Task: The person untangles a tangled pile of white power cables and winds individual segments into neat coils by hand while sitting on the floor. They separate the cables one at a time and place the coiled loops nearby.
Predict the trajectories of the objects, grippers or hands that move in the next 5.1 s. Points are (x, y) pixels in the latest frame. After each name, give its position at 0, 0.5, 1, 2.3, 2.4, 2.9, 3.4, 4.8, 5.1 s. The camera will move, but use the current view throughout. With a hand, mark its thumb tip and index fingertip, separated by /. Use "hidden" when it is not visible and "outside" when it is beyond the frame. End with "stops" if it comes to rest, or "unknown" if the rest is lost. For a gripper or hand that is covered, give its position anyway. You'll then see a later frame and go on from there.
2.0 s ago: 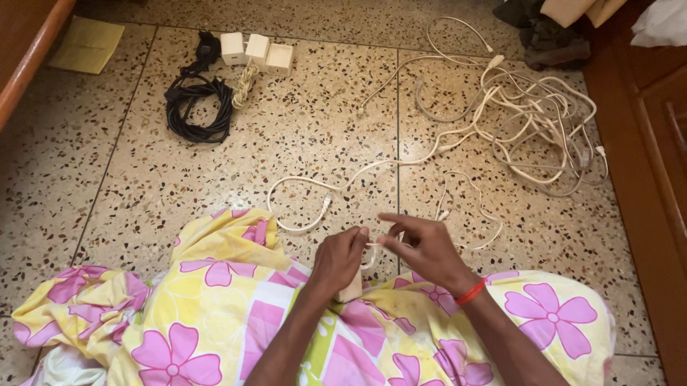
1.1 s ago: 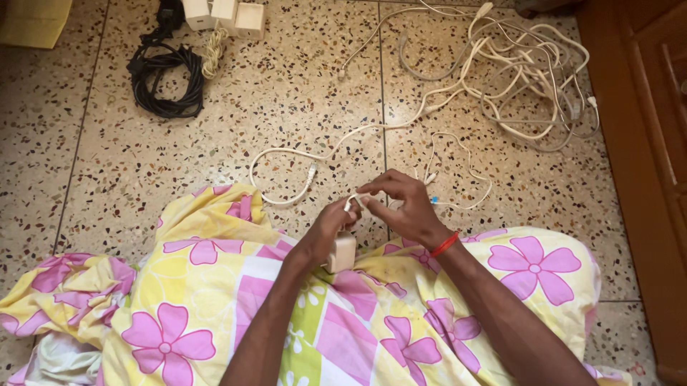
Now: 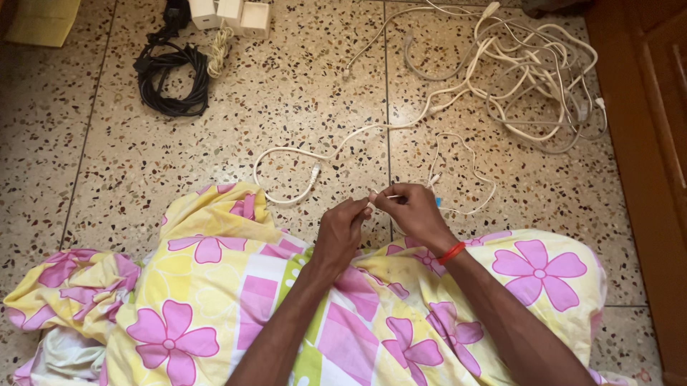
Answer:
white charger with thin white cable: (368, 204) (369, 209) (364, 209) (357, 209) (358, 208) (351, 216) (362, 208) (332, 193) (330, 192)
left hand: (365, 210)/(369, 202) (359, 213)/(371, 204) (356, 196)/(356, 209) (342, 194)/(347, 192) (346, 191)/(350, 190) (346, 188)/(352, 171) (336, 203)/(346, 190) (314, 183)/(309, 184) (314, 183)/(313, 186)
right hand: (372, 198)/(379, 204) (379, 203)/(381, 195) (367, 195)/(364, 192) (372, 217)/(364, 178) (368, 216)/(364, 182) (367, 200)/(367, 184) (382, 189)/(373, 185) (474, 133)/(459, 154) (500, 146)/(492, 118)

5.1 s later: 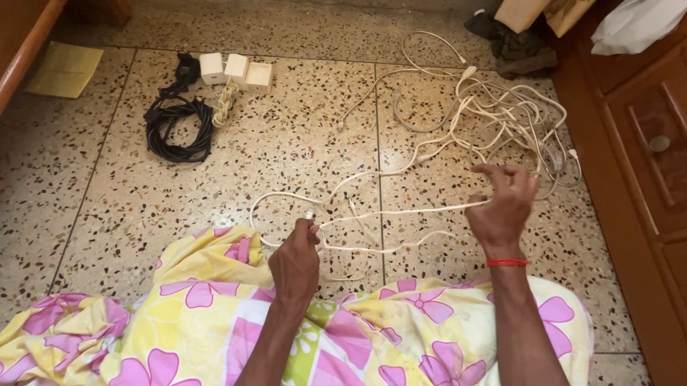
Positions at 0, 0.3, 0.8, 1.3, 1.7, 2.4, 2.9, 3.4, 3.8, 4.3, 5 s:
white charger with thin white cable: (327, 236) (327, 253) (330, 251) (327, 237) (330, 239) (351, 250) (352, 250) (355, 248) (351, 251) (346, 255) (337, 253)
left hand: (313, 227)/(311, 230) (311, 226)/(311, 227) (321, 228)/(316, 229) (314, 224)/(312, 228) (319, 224)/(321, 228) (339, 233)/(344, 238) (341, 235)/(342, 239) (344, 241)/(348, 228) (332, 242)/(339, 220) (322, 246)/(326, 227) (327, 238)/(335, 233)
right hand: (483, 194)/(474, 170) (417, 222)/(398, 199) (338, 276)/(338, 274) (553, 186)/(548, 205) (534, 171)/(512, 189) (363, 237)/(357, 229) (359, 251)/(353, 250) (358, 250)/(353, 243) (368, 236)/(374, 232) (379, 239)/(377, 244) (372, 232)/(372, 215)

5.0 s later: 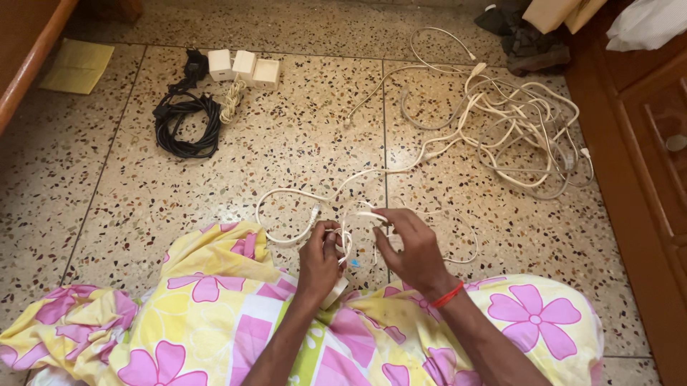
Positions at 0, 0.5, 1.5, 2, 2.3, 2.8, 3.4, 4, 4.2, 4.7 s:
white charger with thin white cable: (343, 251) (346, 241) (350, 250) (353, 249) (351, 255) (350, 252) (350, 253) (349, 251) (349, 249) (345, 269)
right hand: (378, 230)/(379, 213) (364, 269)/(350, 261) (414, 217)/(411, 229) (352, 269)/(364, 252) (360, 274)/(365, 271) (497, 190)/(498, 212) (386, 237)/(388, 230) (434, 199)/(431, 194) (485, 181)/(483, 180) (376, 242)/(371, 227)

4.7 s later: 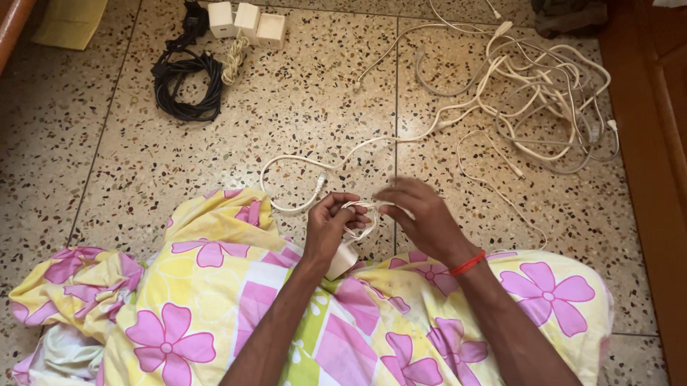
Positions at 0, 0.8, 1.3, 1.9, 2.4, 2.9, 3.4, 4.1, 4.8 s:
white charger with thin white cable: (352, 236) (367, 235) (363, 234) (361, 237) (364, 243) (359, 246) (362, 238) (364, 241) (365, 224)
left hand: (350, 208)/(357, 200) (364, 214)/(362, 205) (350, 210)/(351, 202) (358, 219)/(354, 207) (374, 233)/(367, 211) (367, 218)/(363, 204) (344, 214)/(359, 195) (351, 218)/(363, 191) (340, 198)/(351, 202)
right hand: (384, 209)/(380, 194) (377, 204)/(380, 198) (367, 230)/(369, 227) (377, 221)/(377, 210) (380, 225)/(383, 209) (378, 218)/(375, 211) (387, 212)/(385, 218) (390, 200)/(377, 199) (429, 163)/(435, 158)

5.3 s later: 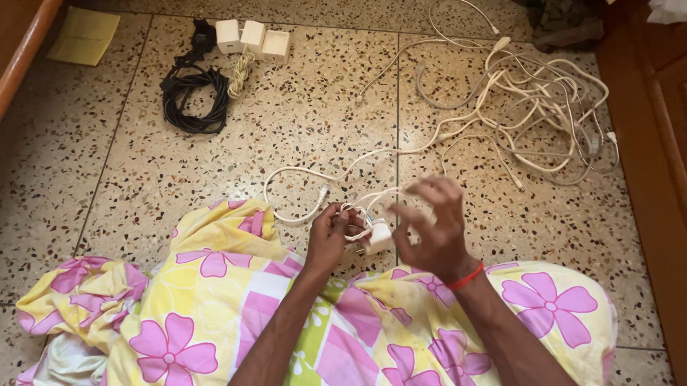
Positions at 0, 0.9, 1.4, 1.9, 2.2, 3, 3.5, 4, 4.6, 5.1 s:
white charger with thin white cable: (370, 227) (369, 233) (361, 237) (362, 233) (363, 233) (364, 236) (367, 238) (372, 246) (372, 245) (368, 242)
left hand: (345, 211)/(356, 214) (351, 219)/(361, 220) (344, 218)/(351, 223) (344, 216)/(347, 221) (344, 214)/(345, 219) (345, 216)/(347, 222) (349, 218)/(358, 207) (364, 234)/(365, 227) (358, 230)/(361, 224) (356, 221)/(355, 217)
right hand: (403, 217)/(390, 203) (457, 175)/(448, 180) (369, 241)/(374, 230) (368, 242)/(366, 222) (404, 212)/(397, 217) (377, 243)/(381, 240) (493, 164)/(479, 174) (422, 189)/(459, 206) (377, 224)/(370, 212) (371, 225)/(365, 217)

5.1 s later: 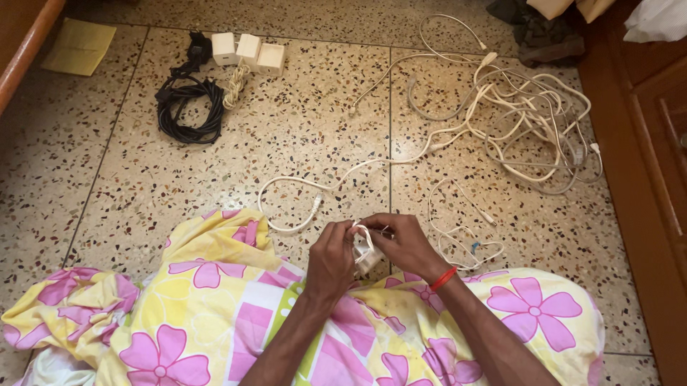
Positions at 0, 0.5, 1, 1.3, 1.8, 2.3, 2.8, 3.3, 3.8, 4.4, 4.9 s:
white charger with thin white cable: (365, 249) (365, 245) (362, 235) (365, 238) (356, 238) (361, 240) stops
right hand: (368, 232)/(362, 224) (368, 233)/(369, 206) (378, 227)/(371, 208) (374, 235)/(368, 217) (366, 235)/(368, 228) (386, 238)/(386, 212) (384, 239)/(384, 225) (380, 245)/(377, 225) (375, 239)/(387, 248) (371, 247)/(385, 240) (431, 197)/(418, 205)

